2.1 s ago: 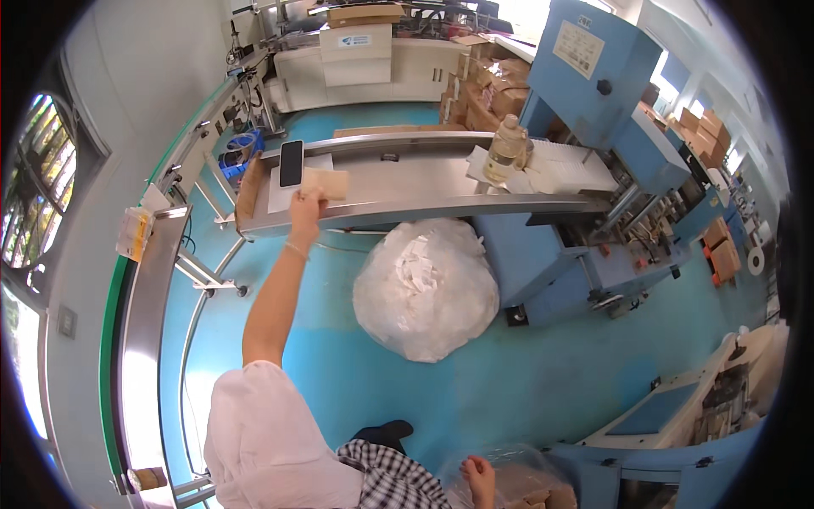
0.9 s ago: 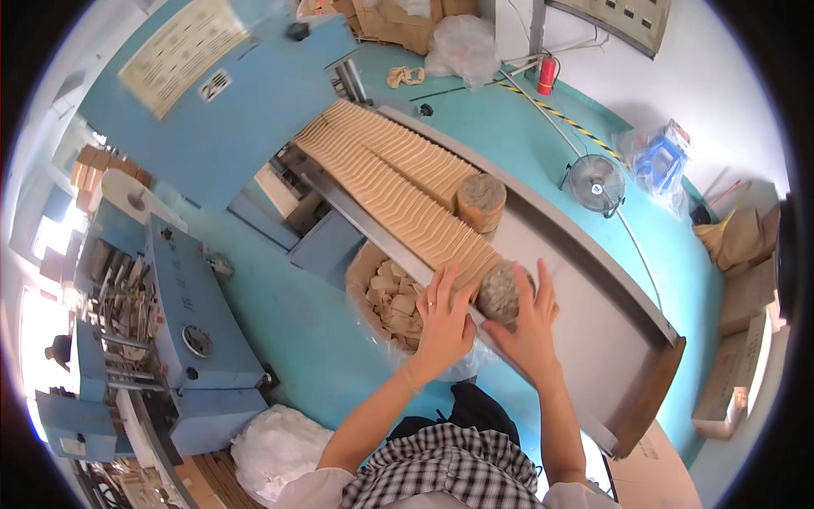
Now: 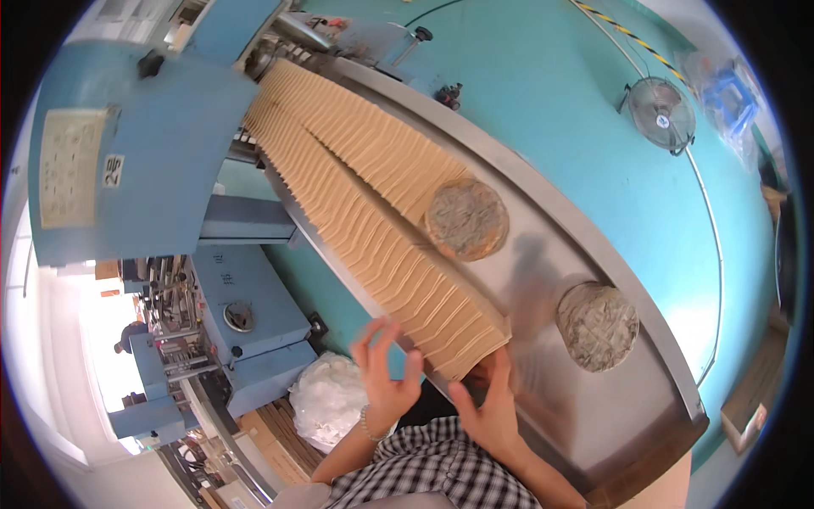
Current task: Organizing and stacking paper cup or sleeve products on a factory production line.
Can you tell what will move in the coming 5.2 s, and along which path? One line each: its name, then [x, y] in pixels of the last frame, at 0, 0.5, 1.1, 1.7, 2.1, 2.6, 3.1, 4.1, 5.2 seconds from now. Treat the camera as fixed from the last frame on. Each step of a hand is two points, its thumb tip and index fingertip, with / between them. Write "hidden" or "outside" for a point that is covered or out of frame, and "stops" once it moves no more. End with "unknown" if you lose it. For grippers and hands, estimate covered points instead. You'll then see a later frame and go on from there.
gray cylindrical weight: [598, 326] [598, 326] [598, 326] [598, 326] [598, 326] [598, 326] [570, 299] [418, 296] [418, 296]
long stack of brown napkins: [452, 324] [453, 329] [449, 321] [450, 313] [476, 314] [519, 337] [609, 482] [608, 474] outside
left hand: [416, 352]/[397, 326] [395, 320]/[374, 289] [402, 310]/[366, 285] [422, 302]/[393, 291] [454, 304]/[424, 270] [500, 334]/[476, 289] [565, 455]/[587, 429] [567, 463]/[594, 426] outside/[562, 501]
right hand: [454, 387]/[499, 337] [445, 399]/[486, 348] [461, 382]/[498, 335] [472, 364]/[512, 325] [486, 355]/[537, 323] [530, 368]/[574, 347] [549, 306]/[614, 249] [604, 488]/[608, 493] outside

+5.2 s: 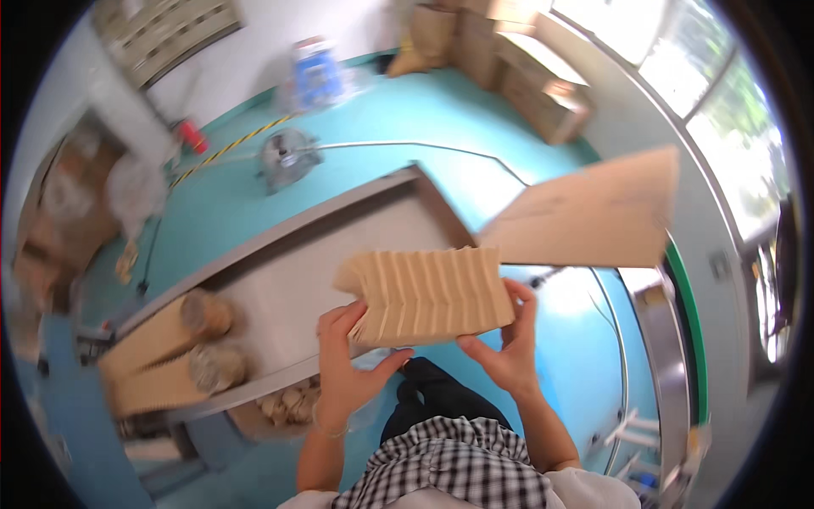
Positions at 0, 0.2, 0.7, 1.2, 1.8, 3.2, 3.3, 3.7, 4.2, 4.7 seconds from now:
long stack of brown napkins: [429, 295] [534, 328] [657, 362] [662, 319] [654, 324] [654, 323] stops
left hand: [407, 353]/[355, 300] [504, 376]/[503, 320] [651, 362]/[647, 342] [658, 311]/[656, 300] [664, 332]/[669, 322] [661, 325]/[666, 315] [661, 325]/[665, 315] [661, 324]/[663, 314] stops
right hand: [460, 340]/[500, 279] [541, 366]/[578, 328] [666, 384]/[661, 381] [669, 334]/[662, 335] [667, 333]/[658, 334] [662, 331]/[655, 333] [663, 330]/[656, 333] [664, 329]/[657, 332] [663, 323]/[655, 325] [659, 316]/[652, 318]

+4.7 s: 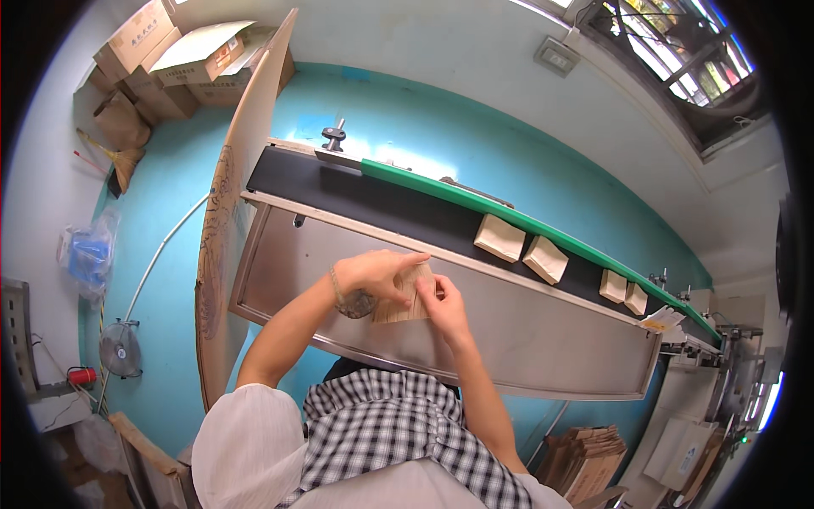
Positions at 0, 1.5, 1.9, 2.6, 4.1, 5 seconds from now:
small bundle of brown napkins: hidden hidden [436, 277] [523, 251] [523, 251] hidden
small bundle of brown napkins: hidden hidden hidden [460, 237] [619, 294] [619, 294]
small bundle of brown napkins: hidden hidden hidden hidden [459, 239] [536, 245]
left hand: [407, 303]/[422, 261] [397, 299]/[408, 260] [395, 299]/[402, 262] [390, 306]/[392, 266] [399, 284]/[389, 263] [439, 330]/[426, 313]
right hand: [422, 278]/[422, 278] [416, 279]/[413, 286] [444, 269]/[442, 268] [444, 253]/[437, 255] [461, 244]/[460, 237] [559, 277]/[558, 272]

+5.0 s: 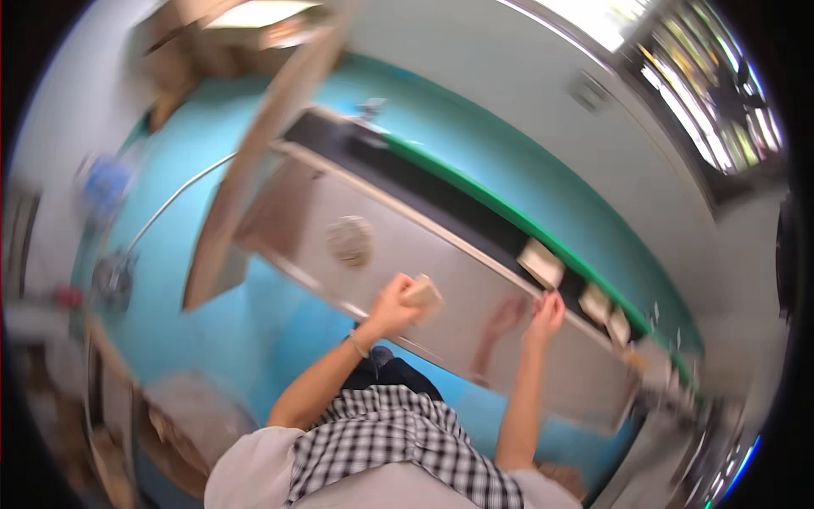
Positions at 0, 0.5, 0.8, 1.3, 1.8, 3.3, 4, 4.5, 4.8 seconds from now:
thin bundle of brown napkins: [421, 296] [240, 409] [191, 447] hidden hidden hidden hidden hidden hidden
left hand: [428, 311]/[420, 293] [242, 410]/[234, 406] [194, 452]/[191, 446] outside/[108, 495] unknown
right hand: [556, 298]/[556, 295] [344, 312]/[342, 307] [283, 345]/[284, 339] [187, 425]/[188, 421] [172, 474]/[172, 474] [126, 447]/[109, 447] [123, 458]/[123, 465] stops

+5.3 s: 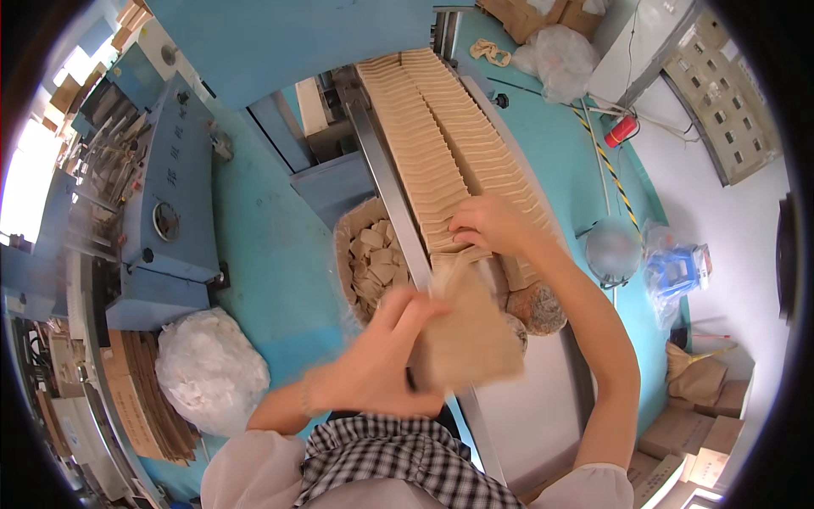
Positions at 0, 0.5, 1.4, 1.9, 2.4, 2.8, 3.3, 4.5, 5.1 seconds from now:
orange-brown cylindrical weight: [538, 308] [538, 308] [538, 308] [537, 312] [536, 330] [534, 329] [489, 337] hidden hidden
short stack of brown napkins: [468, 331] [527, 409] [459, 360] [444, 417] [489, 396] [488, 420] [311, 416] [295, 428] [277, 417]
bunch of loose brown napkins: [466, 255] [458, 274] [347, 243] [318, 288] [318, 288] [318, 288] [318, 288] [319, 272] [291, 326]
left hand: [435, 387]/[448, 304] [502, 407]/[517, 388] [430, 363]/[445, 316] [415, 430]/[445, 361] [458, 395]/[495, 336] [459, 423]/[504, 361] [298, 430]/[319, 400] [283, 450]/[282, 446] [270, 427]/[267, 427]
right hand: [460, 240]/[457, 229] [483, 303]/[465, 263] [395, 291]/[398, 252] [529, 330]/[575, 293] [526, 359]/[555, 301] [527, 353]/[559, 300] [340, 360]/[338, 347] [322, 265]/[324, 258] [302, 323]/[298, 310]

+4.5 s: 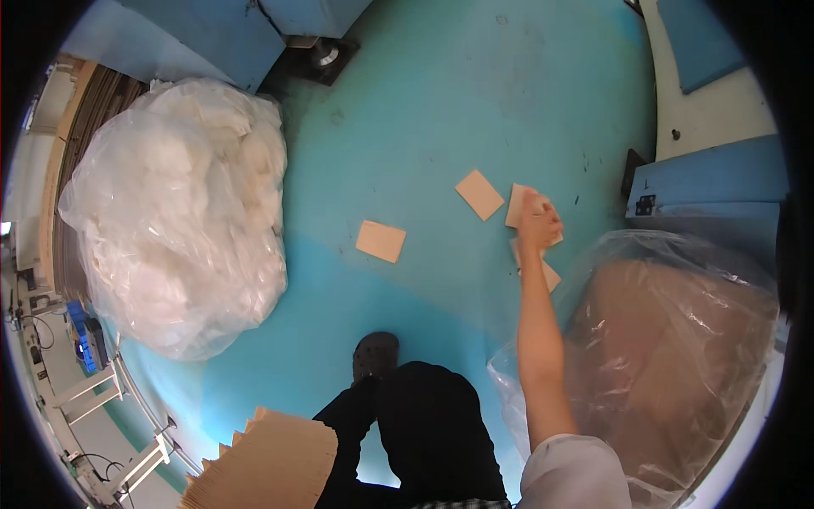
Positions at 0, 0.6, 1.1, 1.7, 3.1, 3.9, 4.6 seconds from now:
short stack of brown napkins: [265, 464] [245, 475] [305, 450] hidden outside outside hidden
bunch of loose brown napkins: [528, 216] [394, 261] [663, 444] hidden hidden hidden hidden
left hand: outside/[223, 481] outside/[212, 478] [307, 487]/[268, 437] unknown
right hand: [536, 208]/[548, 201] [413, 266]/[428, 238] [640, 445]/[668, 415] unknown

